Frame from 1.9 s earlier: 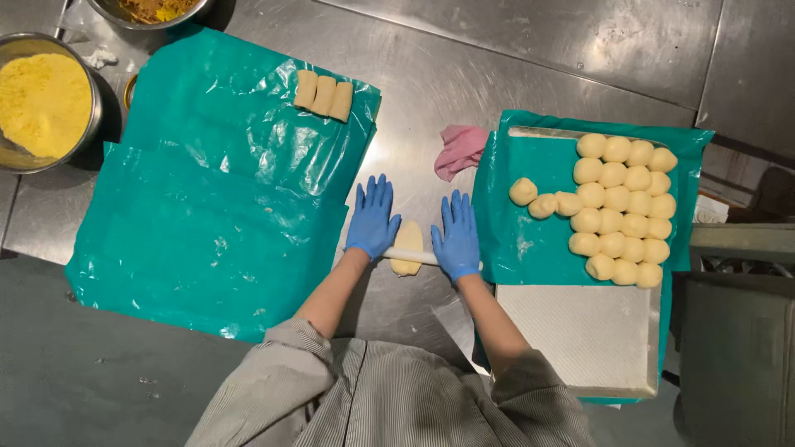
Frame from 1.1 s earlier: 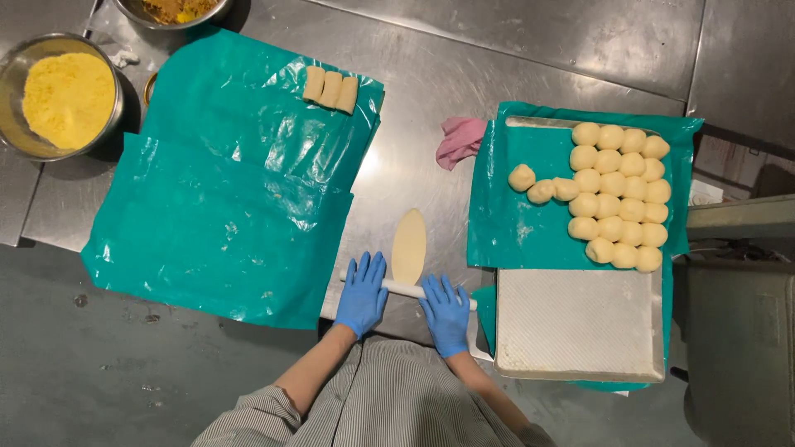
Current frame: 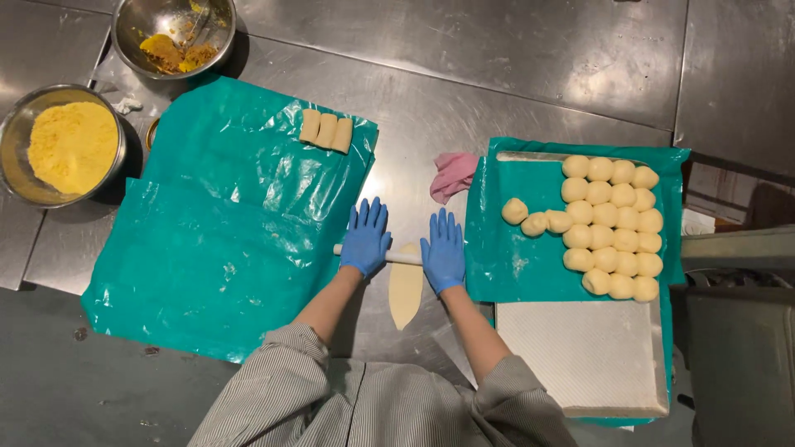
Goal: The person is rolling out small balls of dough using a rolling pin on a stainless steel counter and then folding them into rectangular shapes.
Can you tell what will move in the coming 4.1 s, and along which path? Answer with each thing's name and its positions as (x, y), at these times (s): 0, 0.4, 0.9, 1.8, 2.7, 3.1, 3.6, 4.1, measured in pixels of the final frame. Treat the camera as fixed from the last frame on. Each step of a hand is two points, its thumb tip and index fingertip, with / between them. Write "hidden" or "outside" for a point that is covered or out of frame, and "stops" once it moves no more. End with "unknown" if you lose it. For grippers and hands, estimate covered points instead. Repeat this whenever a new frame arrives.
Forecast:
white rolling pin: (399, 257) (400, 245) (444, 268) (468, 293) stops
pale dough piece: (405, 286) (400, 285) (402, 296) (405, 300) (399, 312) (402, 307) (403, 304) (405, 296)
left hand: (389, 234)/(383, 205) (392, 212)/(393, 196) (412, 261)/(412, 235) (417, 324)/(414, 292) (396, 317)/(386, 280) (402, 342)/(387, 286) (402, 312)/(383, 273) (406, 312)/(391, 276)
right hand: (421, 240)/(435, 214) (417, 233)/(419, 214) (436, 294)/(453, 272) (441, 332)/(438, 314) (414, 317)/(413, 294) (399, 334)/(416, 292) (405, 317)/(425, 283) (403, 312)/(424, 279)

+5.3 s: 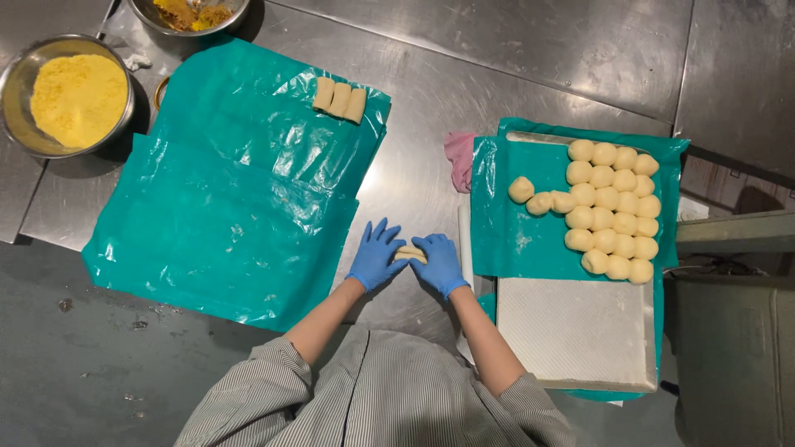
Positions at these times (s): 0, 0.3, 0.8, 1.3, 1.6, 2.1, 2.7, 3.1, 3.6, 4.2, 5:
pale dough piece: (410, 253) (410, 256) (398, 246) (364, 183) (339, 136) (317, 85) (307, 72) (300, 77) stops
pale dough piece: (580, 150) (580, 150) (580, 150) (580, 150) (580, 150) (580, 150) (580, 150) (562, 136) (633, 150) (401, 251) (399, 251)
left hand: (406, 260)/(401, 237) (406, 263)/(404, 252) (400, 242)/(408, 247) (352, 175)/(358, 170) (325, 122)/(331, 120) (308, 69)/(305, 72) (301, 58)/(286, 61) (356, 172)/(352, 159) (355, 200)/(353, 187) (395, 234)/(396, 228) (418, 248)/(419, 229)
right hand: (412, 258)/(416, 239) (408, 263)/(409, 251) (414, 253)/(396, 241) (364, 176)/(369, 165) (372, 164)/(380, 150) (399, 215)/(404, 204) (403, 218)/(410, 205) (552, 117)/(574, 101) (655, 125)/(657, 118) (410, 247)/(423, 228) (458, 277)/(473, 258)

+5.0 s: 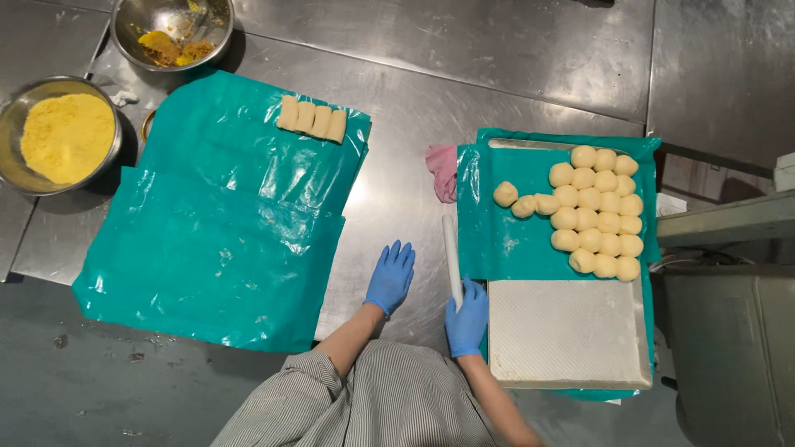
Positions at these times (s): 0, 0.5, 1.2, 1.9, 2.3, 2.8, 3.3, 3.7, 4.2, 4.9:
white rolling pin: (455, 276) (398, 275) (401, 220) (407, 246) (404, 288) (430, 295) (466, 282) (462, 277) stops
pale dough piece: (397, 271) (395, 271) (395, 241) (395, 250) (400, 259) (397, 279) (402, 269) (399, 289) (396, 283) (398, 278)
left hand: (413, 271)/(414, 253) (376, 278)/(381, 258) (386, 181)/(376, 156) (389, 191)/(382, 162) (383, 272)/(371, 243) (398, 275)/(385, 246) (414, 292)/(406, 258) (400, 282)/(400, 252) (397, 317)/(386, 268) (397, 293)/(382, 262)
right hand: (453, 298)/(466, 279) (420, 291)/(418, 273) (418, 194)/(421, 177) (431, 215)/(438, 190) (424, 285)/(434, 261) (442, 328)/(449, 318) (462, 312)/(478, 293) (405, 279)/(408, 251) (394, 303)/(413, 268) (399, 289)/(418, 260)

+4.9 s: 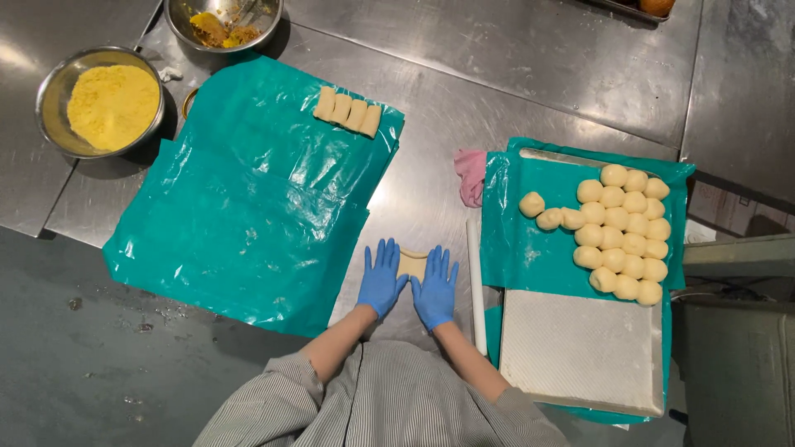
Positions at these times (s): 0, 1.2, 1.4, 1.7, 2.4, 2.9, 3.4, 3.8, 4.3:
pale dough piece: (411, 266) (409, 267) (403, 259) (386, 231) (312, 108) (311, 100) (311, 83) stops
left hand: (410, 279)/(397, 246) (403, 272)/(400, 255) (403, 269)/(398, 261) (383, 229)/(389, 227) (310, 101)/(306, 98) (312, 96)/(302, 89) (324, 88)/(316, 74) (353, 202)/(349, 188) (383, 219)/(377, 205)
right hand: (412, 275)/(433, 248) (409, 274)/(414, 264) (411, 267)/(410, 258) (389, 236)/(385, 208) (381, 199)/(395, 188) (397, 231)/(409, 221) (539, 189)/(551, 185) (597, 149)/(611, 145) (610, 162)/(624, 148)

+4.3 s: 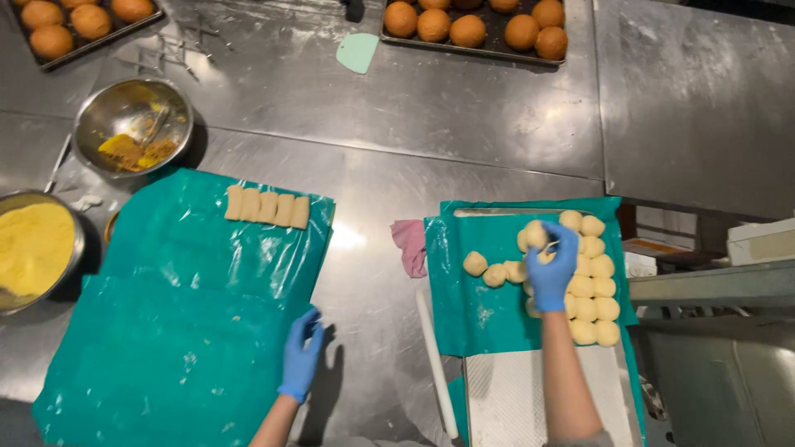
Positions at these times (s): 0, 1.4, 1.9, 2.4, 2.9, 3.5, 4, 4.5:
white rolling pin: (436, 364) (375, 344) (370, 301) (365, 320) (374, 349) (369, 393) (432, 361) (439, 371)
pale dough piece: (538, 236) (376, 332) (373, 316) (367, 331) (374, 333) (375, 341) (377, 355) (375, 349)
left hand: (322, 327)/(316, 309) (349, 348)/(358, 323) (354, 277)/(348, 250) (355, 280)/(351, 258) (358, 311)/(344, 281) (346, 393)/(340, 362) (389, 325)/(383, 295) (383, 350)/(381, 319)
right hand: (534, 241)/(544, 227) (395, 361)/(396, 342) (391, 293)/(402, 267) (380, 327)/(376, 312) (394, 321)/(409, 292) (391, 400)/(399, 376) (429, 396)/(439, 389) (420, 395)/(421, 370)

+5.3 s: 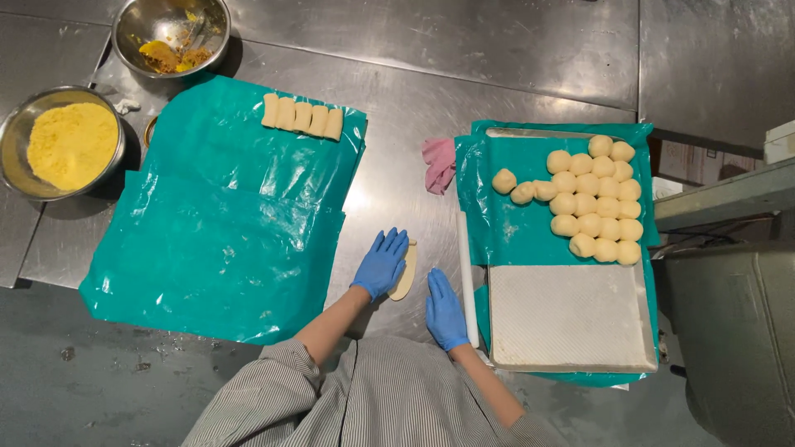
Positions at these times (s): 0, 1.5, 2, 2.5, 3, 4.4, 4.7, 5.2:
pale dough piece: (402, 269) (402, 265) (406, 258) (403, 259) (400, 260) (364, 229) (322, 189) (258, 111)
left hand: (404, 264)/(405, 238) (411, 325)/(404, 292) (421, 275)/(405, 243) (426, 259)/(413, 227) (397, 274)/(392, 244) (363, 231)/(369, 222) (318, 189)/(324, 181) (255, 108)/(252, 101)
right hand: (430, 299)/(432, 275) (420, 294)/(429, 269) (421, 294)/(429, 269) (422, 293)/(429, 269) (418, 287)/(427, 263) (373, 233)/(364, 211) (324, 196)/(331, 179) (366, 217)/(373, 206)

